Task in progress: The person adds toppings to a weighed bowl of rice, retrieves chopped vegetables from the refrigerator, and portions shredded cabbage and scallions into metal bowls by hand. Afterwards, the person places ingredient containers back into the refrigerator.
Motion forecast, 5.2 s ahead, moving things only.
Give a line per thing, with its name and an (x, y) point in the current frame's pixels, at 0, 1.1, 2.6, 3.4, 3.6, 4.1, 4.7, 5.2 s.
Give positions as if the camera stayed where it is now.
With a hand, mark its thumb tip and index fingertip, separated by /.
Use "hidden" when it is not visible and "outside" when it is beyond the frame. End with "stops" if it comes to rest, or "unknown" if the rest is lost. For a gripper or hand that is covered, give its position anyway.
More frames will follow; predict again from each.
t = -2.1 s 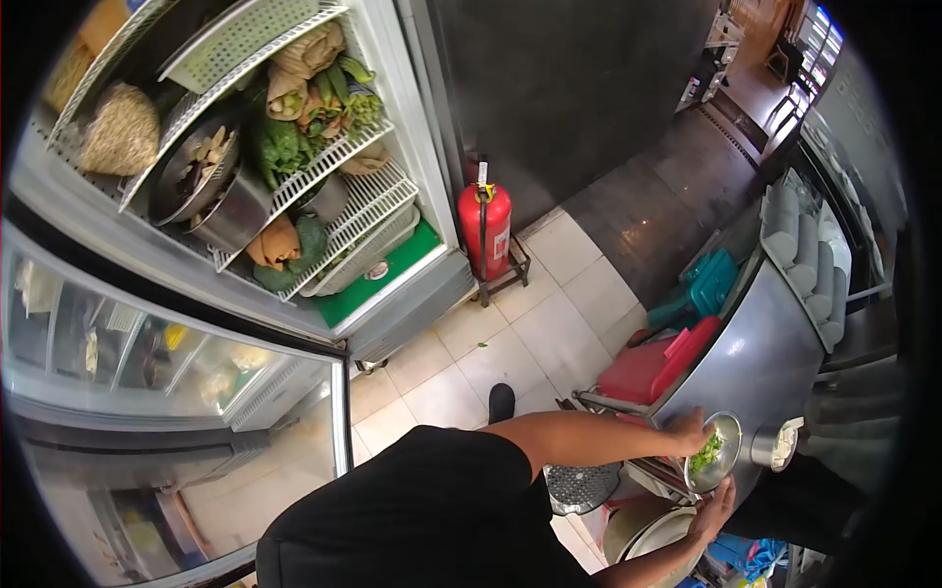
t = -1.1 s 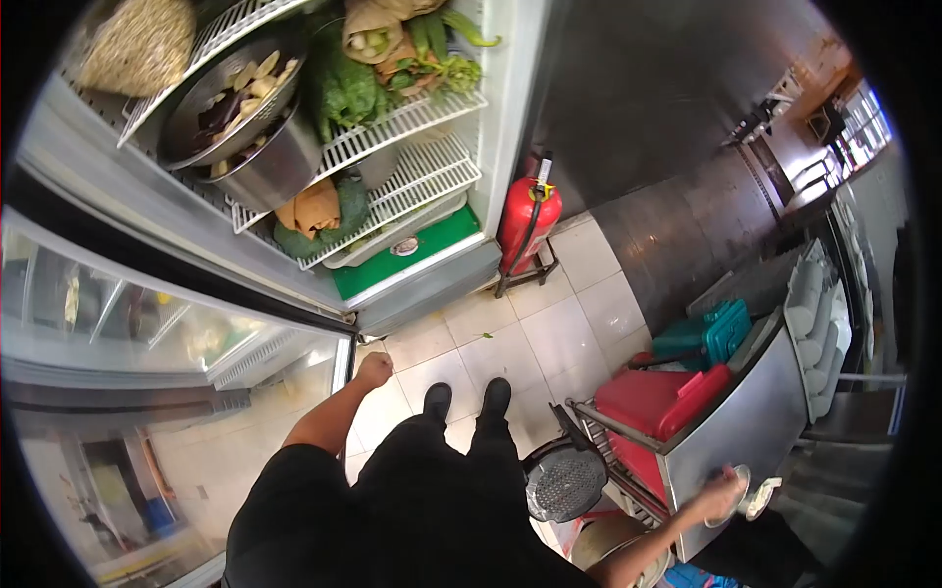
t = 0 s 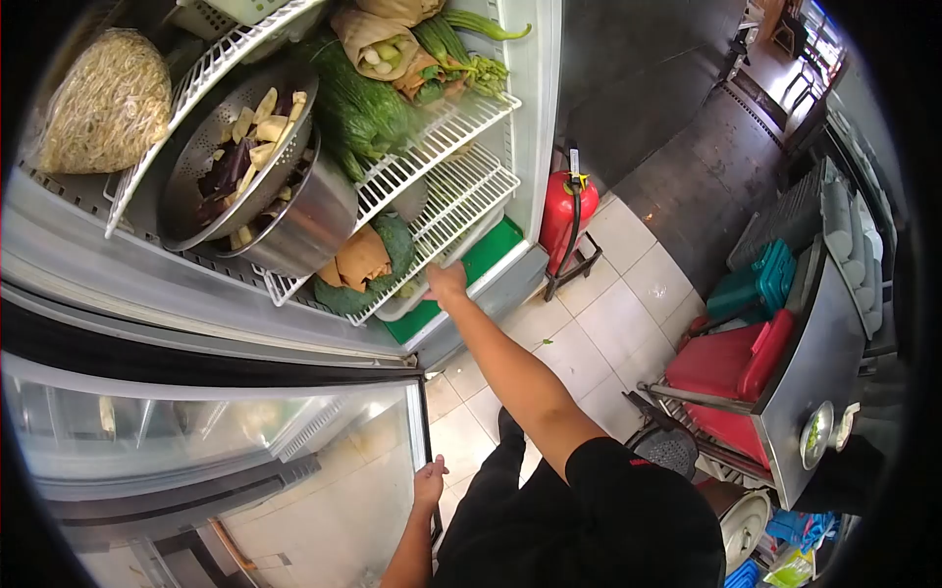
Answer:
white plastic basket of broccoli florets: (439, 268) (545, 352) (669, 479) (681, 468) stops
left hand: (443, 459)/(446, 471) (474, 432)/(469, 417) (523, 509)/(515, 512) (453, 428)/(462, 430) (450, 393)/(454, 389) (454, 413)/(460, 416) (377, 297)/(332, 269) (369, 276)/(329, 256)
right hand: (428, 264)/(442, 261) (589, 424)/(587, 408) (687, 519)/(693, 518) (566, 391)/(564, 400) (565, 389)/(568, 398) (554, 404)/(557, 397) (375, 290)/(381, 224) (376, 277)/(386, 221)

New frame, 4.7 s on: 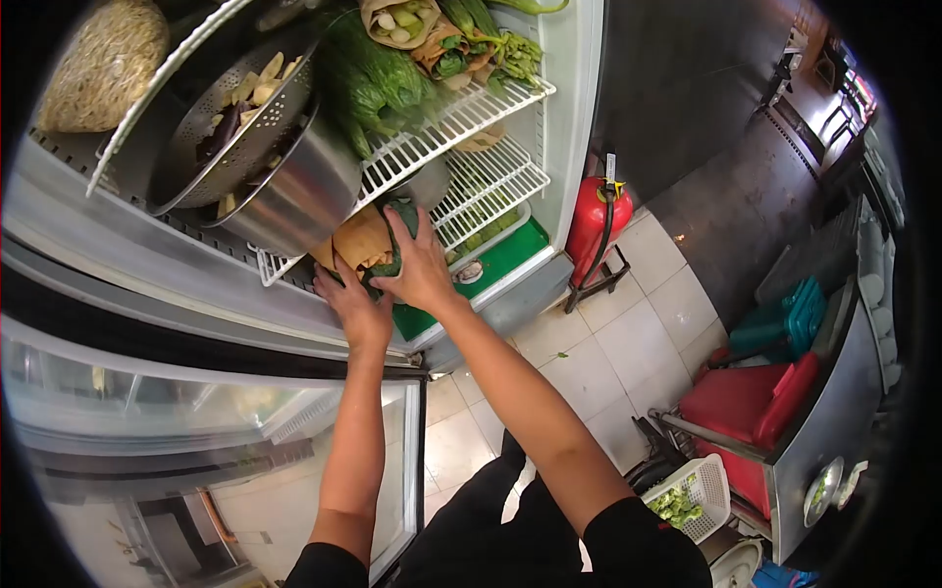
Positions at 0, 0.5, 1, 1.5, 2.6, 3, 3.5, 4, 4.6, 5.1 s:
head of broccoli: (397, 235) (395, 229) (460, 277) (433, 269) hidden hidden hidden hidden hidden hidden
head of broccoli: (345, 271) (345, 271) (345, 271) (345, 271) (345, 271) (319, 263) (347, 278) (424, 297) hidden hidden
vegetable bundle wrapped in brown paper: (358, 241) (360, 236) (326, 235) (337, 228) (339, 220) (322, 218) (331, 206) (331, 225) (333, 251) (354, 264)
left hand: (383, 289)/(336, 253) (376, 265)/(334, 238) (334, 235)/(308, 226) (339, 251)/(313, 245) (349, 210)/(325, 208) (323, 235)/(313, 227) (328, 239)/(299, 231) (340, 233)/(301, 238) (343, 266)/(311, 259) (357, 316)/(345, 302)
right hand: (381, 281)/(394, 209) (384, 267)/(401, 206) (473, 294)/(495, 240) (429, 276)/(461, 249) (378, 290)/(381, 254) (353, 287)/(358, 239) (393, 305)/(399, 262) (435, 310)/(454, 270) (394, 274)/(402, 255) (348, 238)/(352, 224)

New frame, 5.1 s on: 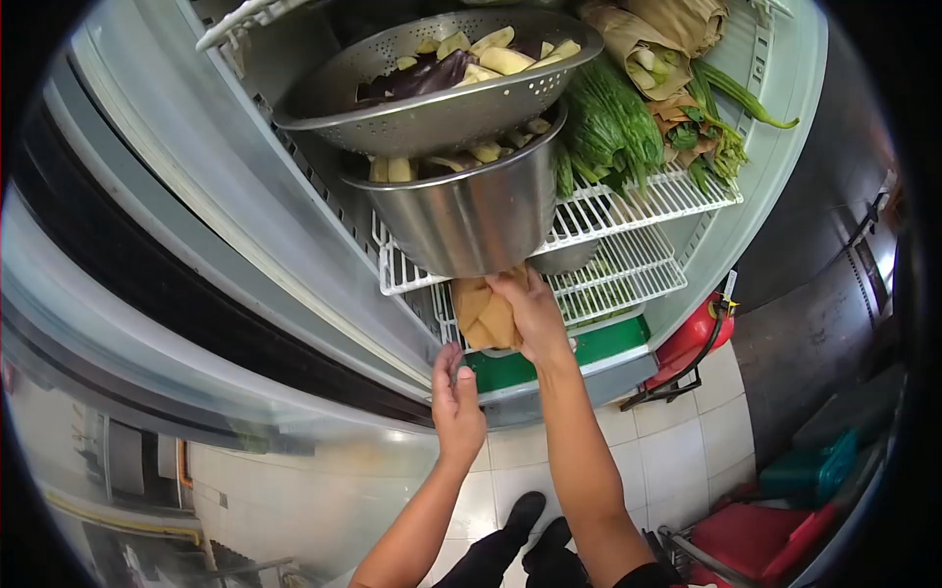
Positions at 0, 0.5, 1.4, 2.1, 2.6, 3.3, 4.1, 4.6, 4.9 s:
vegetable bundle wrapped in brown paper: (489, 309) (532, 406) (496, 396) (478, 293) (465, 277) (448, 258) (444, 266) (444, 266) hidden
steel pot of chopped scallions: (565, 251) (565, 251) (565, 251) (565, 251) (565, 251) (565, 251) (576, 215) (651, 265) (655, 272)
left hand: (468, 367)/(454, 344) (549, 448)/(530, 402) (540, 425)/(498, 395) (470, 357)/(472, 331) (493, 377)/(467, 359) (506, 440)/(504, 436) (518, 360)/(509, 348) (525, 182)/(527, 182) (531, 163)/(534, 164)
right hand: (494, 277)/(496, 261) (551, 462)/(548, 411) (549, 470)/(554, 405) (509, 302)/(519, 263) (428, 268)/(433, 257) (456, 306)/(467, 256) (607, 234)/(621, 241) (699, 293)/(708, 302) (709, 292)/(716, 300)

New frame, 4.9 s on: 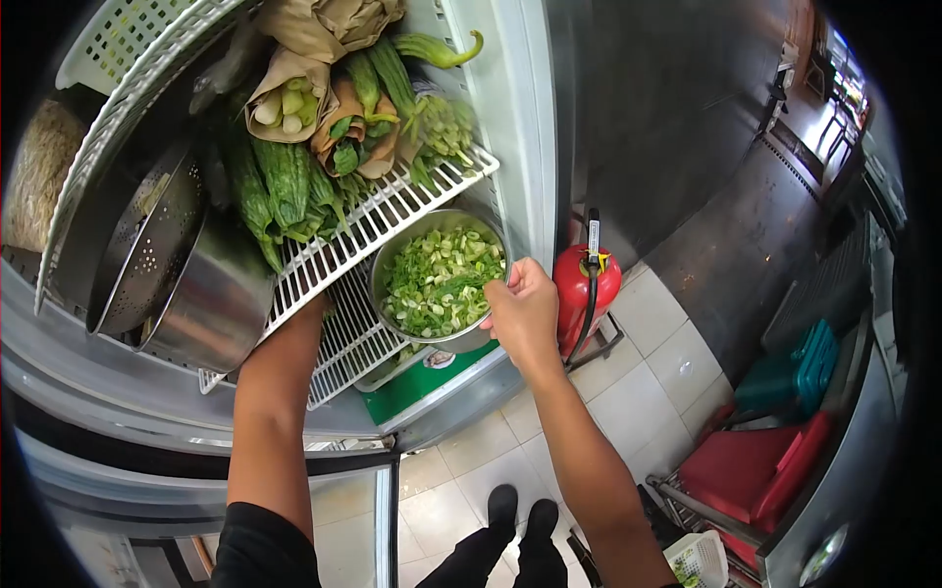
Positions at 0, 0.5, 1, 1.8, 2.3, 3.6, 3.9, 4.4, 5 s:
steel pot of chopped scallions: (440, 279) (435, 255) (436, 248) (508, 347) (740, 563) hidden hidden hidden hidden
steel pot of shredded cabbage: hidden hidden (351, 298) (340, 390) (519, 484) (871, 447) stops
left hand: (317, 213)/(325, 211) (315, 214)/(323, 211) (302, 293)/(309, 286) (300, 428)/(309, 422) (442, 511)/(437, 502) unknown
right hand: (492, 284)/(505, 290) (474, 255)/(486, 262) (479, 230)/(492, 239) (568, 374)/(573, 375) outside unknown

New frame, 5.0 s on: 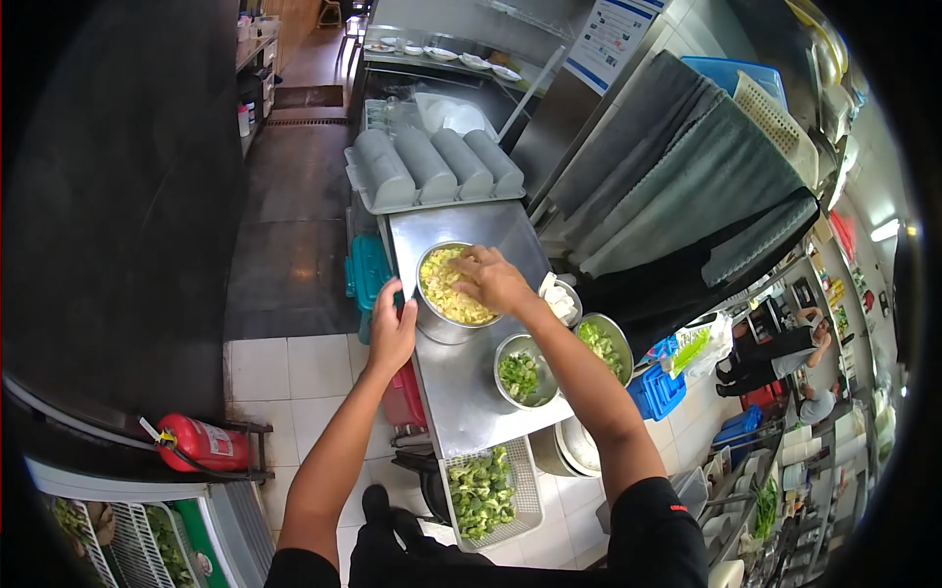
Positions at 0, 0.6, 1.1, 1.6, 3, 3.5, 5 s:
small steel bowl with vegetables: (525, 370) (525, 370) (525, 370) (525, 370) (606, 463) (691, 506) hidden
handful of shredded cabbage: hidden hidden (490, 250) (555, 267) (596, 466) (683, 507) hidden
left hand: (411, 303)/(400, 288) (438, 278)/(438, 259) (434, 279)/(436, 261) (415, 281)/(400, 263) (573, 470)/(571, 470) (665, 496)/(656, 493) (611, 555)/(612, 548)
right hand: (461, 286)/(454, 267) (471, 266)/(473, 254) (490, 244)/(489, 244) (570, 251)/(562, 249) (644, 460)/(643, 450) (712, 499)/(712, 496) unknown

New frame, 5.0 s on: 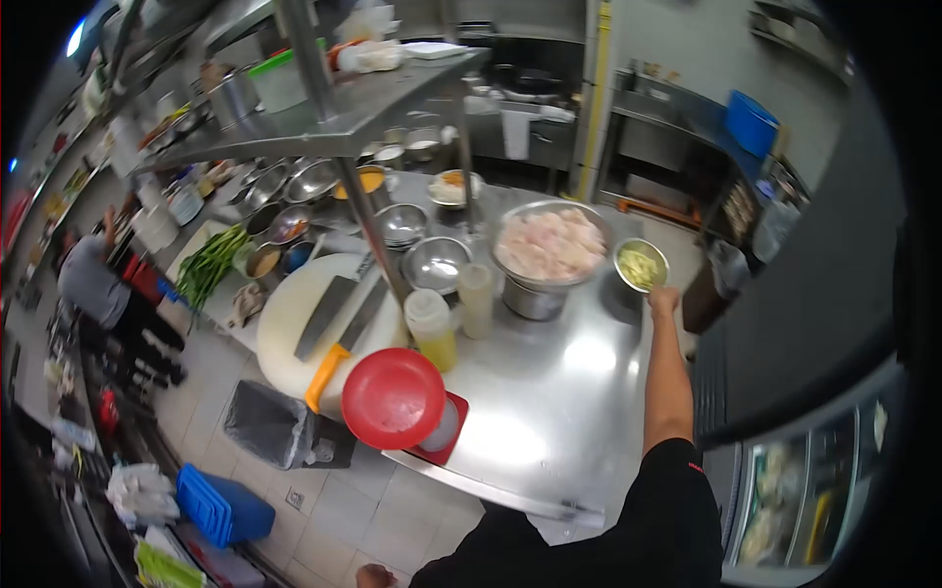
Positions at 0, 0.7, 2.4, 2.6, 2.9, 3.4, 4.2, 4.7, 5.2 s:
empty steel bowl: (437, 265) (437, 265) hidden (422, 216) (431, 250) (184, 439) (203, 535) (192, 535) (210, 587)
crumpled beige rag: (246, 303) (246, 303) (246, 303) (246, 303) (246, 303) (246, 303) (240, 310) (148, 460) (185, 573)
left hand: (390, 573)/(382, 574) (400, 566)/(411, 572) unknown
right hand: (656, 280)/(658, 289) (678, 220)/(674, 231) unknown

